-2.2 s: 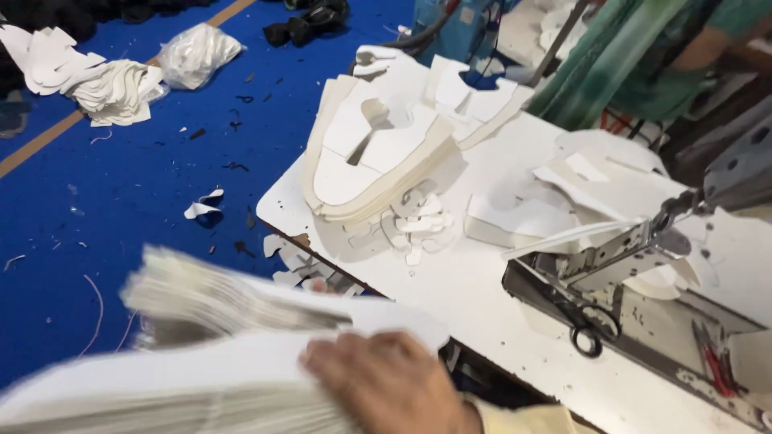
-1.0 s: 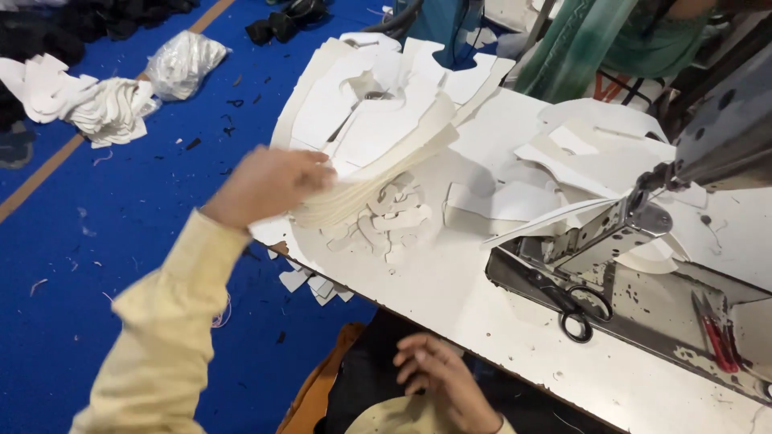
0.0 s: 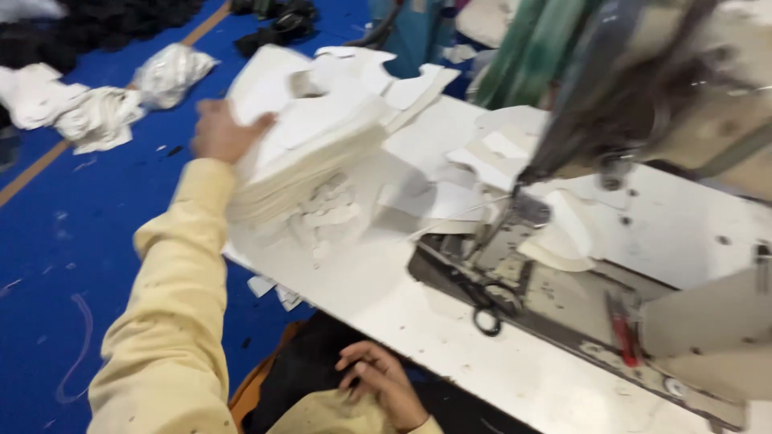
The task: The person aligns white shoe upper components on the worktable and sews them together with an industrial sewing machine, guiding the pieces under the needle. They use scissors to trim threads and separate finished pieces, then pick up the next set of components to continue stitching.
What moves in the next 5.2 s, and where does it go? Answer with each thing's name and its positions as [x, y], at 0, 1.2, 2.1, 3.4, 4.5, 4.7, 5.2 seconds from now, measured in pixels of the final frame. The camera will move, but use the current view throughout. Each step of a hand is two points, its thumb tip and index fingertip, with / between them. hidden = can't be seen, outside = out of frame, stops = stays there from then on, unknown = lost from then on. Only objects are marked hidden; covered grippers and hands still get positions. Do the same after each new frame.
white shoe upper: [283, 102] [466, 332] [445, 314] [437, 304] [436, 308] stops
small white curved patch: hidden hidden hidden [425, 339] [425, 352] stops
left hand: [275, 124]/[230, 108] [390, 303]/[395, 284] [355, 285]/[357, 274] [409, 331]/[413, 322] [410, 340]/[415, 329] stops
right hand: [359, 368]/[347, 358] [458, 378]/[464, 352] [446, 354]/[450, 339] [441, 344]/[440, 334] [443, 362]/[450, 351] stops

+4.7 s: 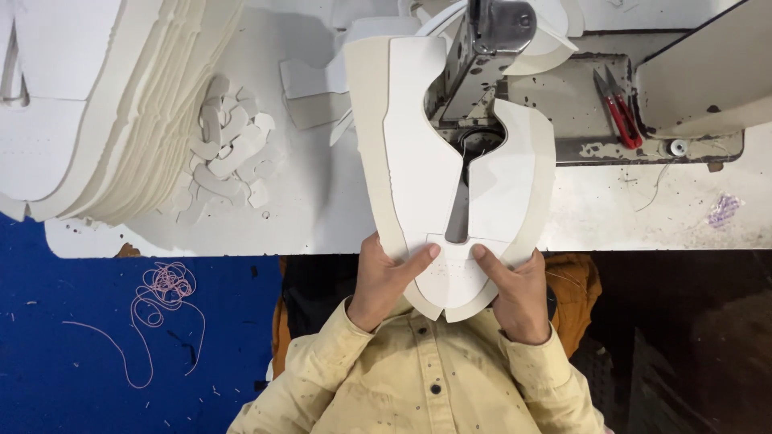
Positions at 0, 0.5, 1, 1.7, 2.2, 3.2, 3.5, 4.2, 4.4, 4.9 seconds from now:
white shoe upper: [449, 193] [444, 193] [443, 192] [454, 206] [484, 100] [485, 49] [455, 60] [464, 36] [462, 35] [472, 67]
small white curved patch: [455, 248] [452, 248] [451, 248] [454, 265] [489, 107] [505, 40] hidden hidden hidden hidden
left hand: [436, 249]/[435, 231] [432, 247]/[432, 231] [430, 249]/[430, 230] [427, 263]/[422, 237] [457, 105]/[456, 72] [479, 25]/[470, 5] [468, 10]/outside [483, 78]/[482, 60] [478, 67]/[481, 56] [457, 16]/[465, 6]
right hand: [477, 249]/[480, 228] [472, 250]/[474, 230] [473, 250]/[475, 229] [479, 264]/[493, 237] [522, 97]/[554, 56] [529, 52]/[532, 23] [499, 66]/[523, 31] [502, 70]/[520, 36] [505, 65]/[523, 32] [524, 76]/[520, 29]

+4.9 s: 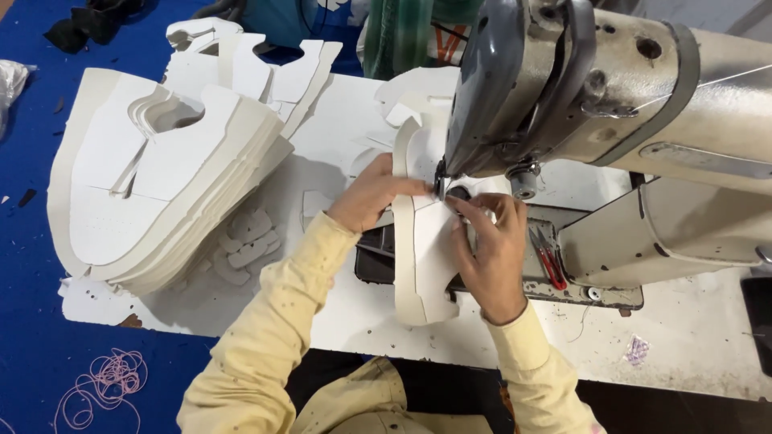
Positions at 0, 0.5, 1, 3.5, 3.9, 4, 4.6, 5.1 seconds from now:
white shoe upper: [428, 217] [446, 197] [440, 193] [422, 208] [422, 208] [422, 208] [422, 208] [428, 216]
left hand: [422, 187]/[428, 180] [426, 195]/[428, 189] [417, 205]/[425, 220] [367, 372]/[371, 359] [360, 394]/[349, 392] [384, 380]/[378, 380] [325, 432]/[326, 425] [416, 202]/[415, 193]
right hand: [459, 227]/[455, 202] [699, 267]/[751, 252] [655, 263]/[723, 242] unknown

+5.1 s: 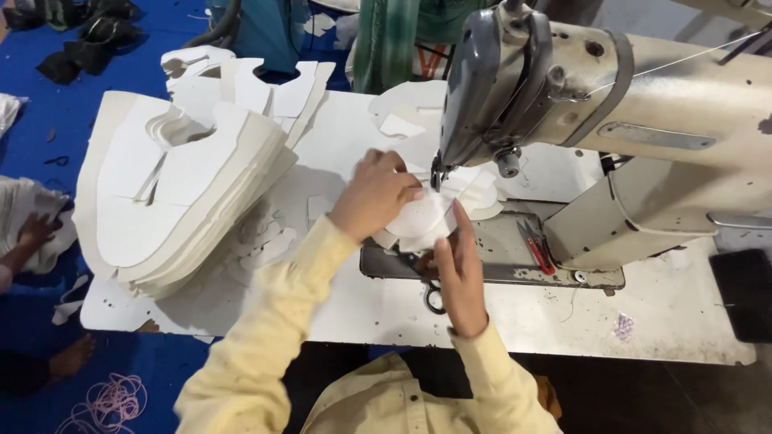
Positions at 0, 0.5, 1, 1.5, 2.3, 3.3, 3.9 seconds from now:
white shoe upper: [428, 205] [420, 208] [424, 207] [427, 204] [417, 201] [417, 219] [400, 204]
left hand: [418, 190]/[416, 183] [415, 198]/[408, 190] [418, 195]/[408, 188] [424, 203]/[415, 196] [420, 211]/[414, 204] [429, 200]/[421, 181] [403, 186]/[404, 172]
right hand: [439, 244]/[458, 206] [425, 233]/[450, 201] [445, 215]/[454, 185] [462, 195]/[456, 176] [442, 227]/[448, 200] [457, 185]/[453, 177] [458, 190]/[456, 178]

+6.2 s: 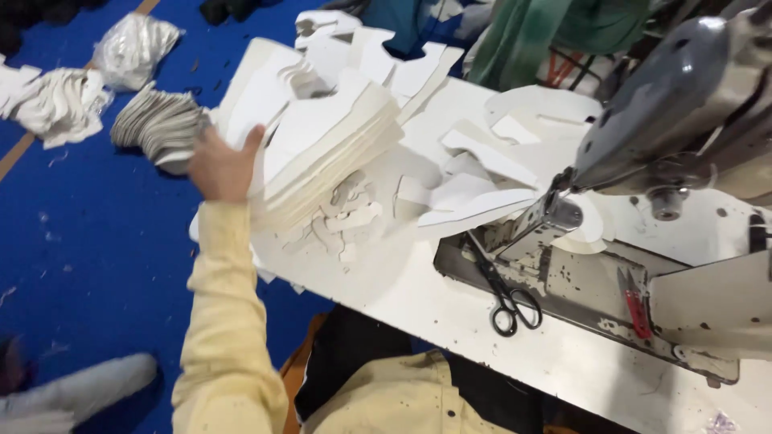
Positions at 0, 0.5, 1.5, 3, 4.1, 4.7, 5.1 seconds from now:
white shoe upper: [296, 115] [392, 208] [489, 289] [474, 278] [486, 291] [483, 291] [505, 277]
small white curved patch: hidden hidden hidden [468, 318] [478, 332] [473, 333] [492, 320]
left hand: [265, 133]/[208, 119] [331, 247]/[312, 203] [343, 216]/[335, 204] [457, 310]/[458, 301] [465, 321]/[465, 307] [459, 320]/[459, 306] [475, 304]/[472, 287]

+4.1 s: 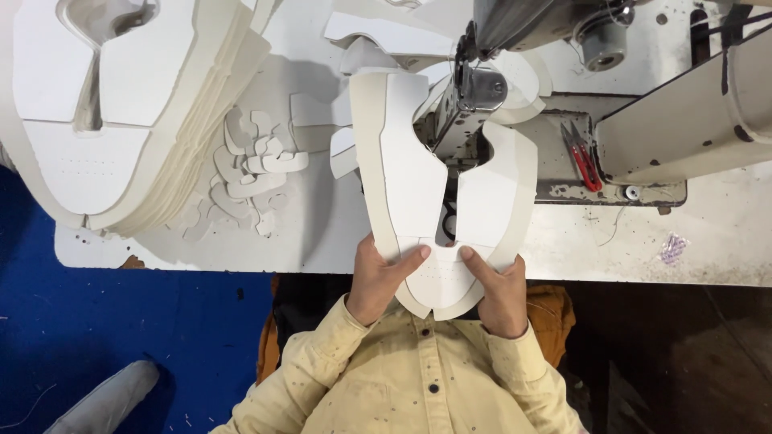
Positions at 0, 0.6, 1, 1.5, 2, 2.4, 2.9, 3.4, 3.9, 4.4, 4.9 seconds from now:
white shoe upper: [443, 205] [439, 205] [459, 187] [479, 84] [484, 85] [478, 89] [471, 101] [465, 92] [474, 104] [482, 96] [486, 99]
small white curved patch: [444, 253] [440, 255] [454, 241] [488, 102] [493, 102] [489, 101] hidden hidden hidden hidden hidden
left hand: [426, 250]/[423, 231] [419, 250]/[417, 232] [430, 234]/[423, 211] [469, 92]/[469, 59] [473, 93]/[468, 67] [469, 90]/[464, 76] [464, 64]/[457, 26] [440, 122]/[450, 94] [470, 85]/[469, 71] [465, 83]/[457, 67] [453, 84]/[452, 82]
right hand: [463, 251]/[458, 241] [459, 256]/[461, 244] [478, 239]/[489, 218] [516, 106]/[531, 81] [523, 94]/[568, 57] [504, 109]/[510, 91] [488, 113]/[511, 95] [490, 118]/[506, 92] [498, 110]/[508, 85] [616, 120]/[642, 86] outside

